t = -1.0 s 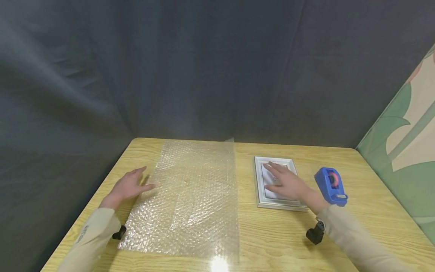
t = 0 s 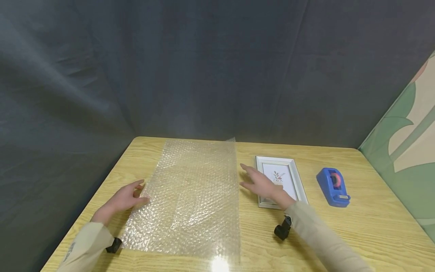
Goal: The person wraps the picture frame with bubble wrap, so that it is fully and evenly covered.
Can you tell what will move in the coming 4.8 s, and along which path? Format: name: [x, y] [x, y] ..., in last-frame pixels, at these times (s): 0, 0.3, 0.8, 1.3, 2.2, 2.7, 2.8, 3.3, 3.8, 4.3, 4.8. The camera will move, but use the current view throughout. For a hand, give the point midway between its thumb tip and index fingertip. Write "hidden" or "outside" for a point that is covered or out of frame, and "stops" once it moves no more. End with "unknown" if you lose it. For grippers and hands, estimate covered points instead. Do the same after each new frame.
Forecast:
clear bubble wrap sheet: [193, 191] [193, 191] [193, 191] [193, 191] [196, 192] [197, 192] [198, 193] [197, 192] [199, 191] stops
left hand: [152, 189] [151, 193] [149, 198] [150, 197] [155, 190] [159, 180] [158, 180] [150, 190] [154, 180] [154, 183] [157, 175]
right hand: [246, 173] [244, 171] [242, 167] [242, 167] [250, 174] [256, 182] [257, 183] [254, 188] [255, 189] [255, 190] [263, 185]

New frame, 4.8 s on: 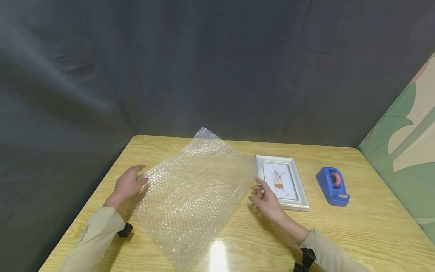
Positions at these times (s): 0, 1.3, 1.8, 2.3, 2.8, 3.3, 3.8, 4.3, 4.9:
silver-white picture frame: [280, 181] [280, 181] [282, 184] [285, 191] [288, 199] [289, 199] [291, 201] [293, 202] [296, 200]
left hand: [150, 172] [259, 180] [266, 185] [271, 190] [273, 194] [274, 196] [274, 196] [276, 197] [279, 194]
right hand: [258, 188] [303, 181] [306, 184] [310, 191] [313, 197] [314, 197] [314, 198] [319, 200] [324, 199]

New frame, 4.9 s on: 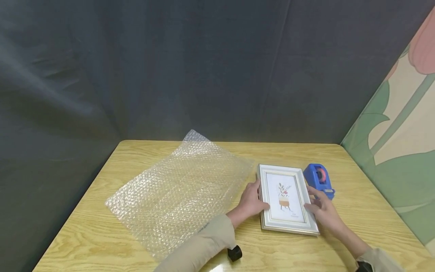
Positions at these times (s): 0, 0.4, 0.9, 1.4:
silver-white picture frame: [285, 197] [283, 191] [263, 183] [238, 178]
left hand: [269, 192] [266, 184] [247, 179] [223, 174]
right hand: [311, 195] [309, 189] [290, 180] [263, 173]

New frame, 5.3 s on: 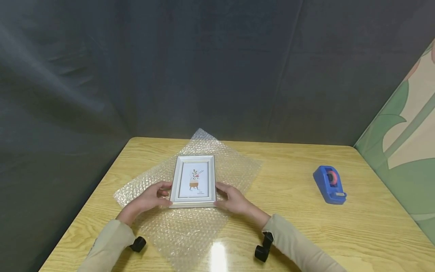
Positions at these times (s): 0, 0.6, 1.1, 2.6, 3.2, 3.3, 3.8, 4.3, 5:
clear bubble wrap sheet: [192, 190] [192, 190] [192, 190] [206, 196] [207, 191] stops
silver-white picture frame: [194, 181] [194, 181] [194, 181] [210, 191] stops
left hand: [177, 194] [177, 193] [177, 193] [194, 205] [190, 197] [189, 191] [188, 183] [198, 194] [200, 193]
right hand: [219, 193] [219, 192] [214, 213] [229, 227] [228, 209] [229, 205] [229, 195] [229, 198] [221, 201]

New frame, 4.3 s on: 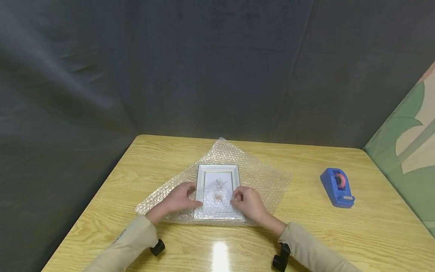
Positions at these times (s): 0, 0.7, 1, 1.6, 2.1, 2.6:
right hand: [237, 200] [229, 203] [229, 203] [237, 196] [251, 158] [249, 154]

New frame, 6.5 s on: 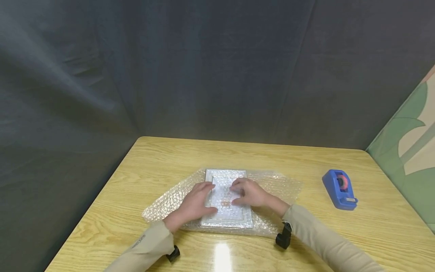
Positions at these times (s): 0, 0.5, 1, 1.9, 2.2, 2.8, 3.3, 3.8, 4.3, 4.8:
left hand: [221, 197] [231, 197] [231, 196] unknown
right hand: [235, 196] [235, 196] [252, 184] [304, 177] [303, 179] [301, 181] [288, 181] [262, 173] [247, 178] [237, 184]

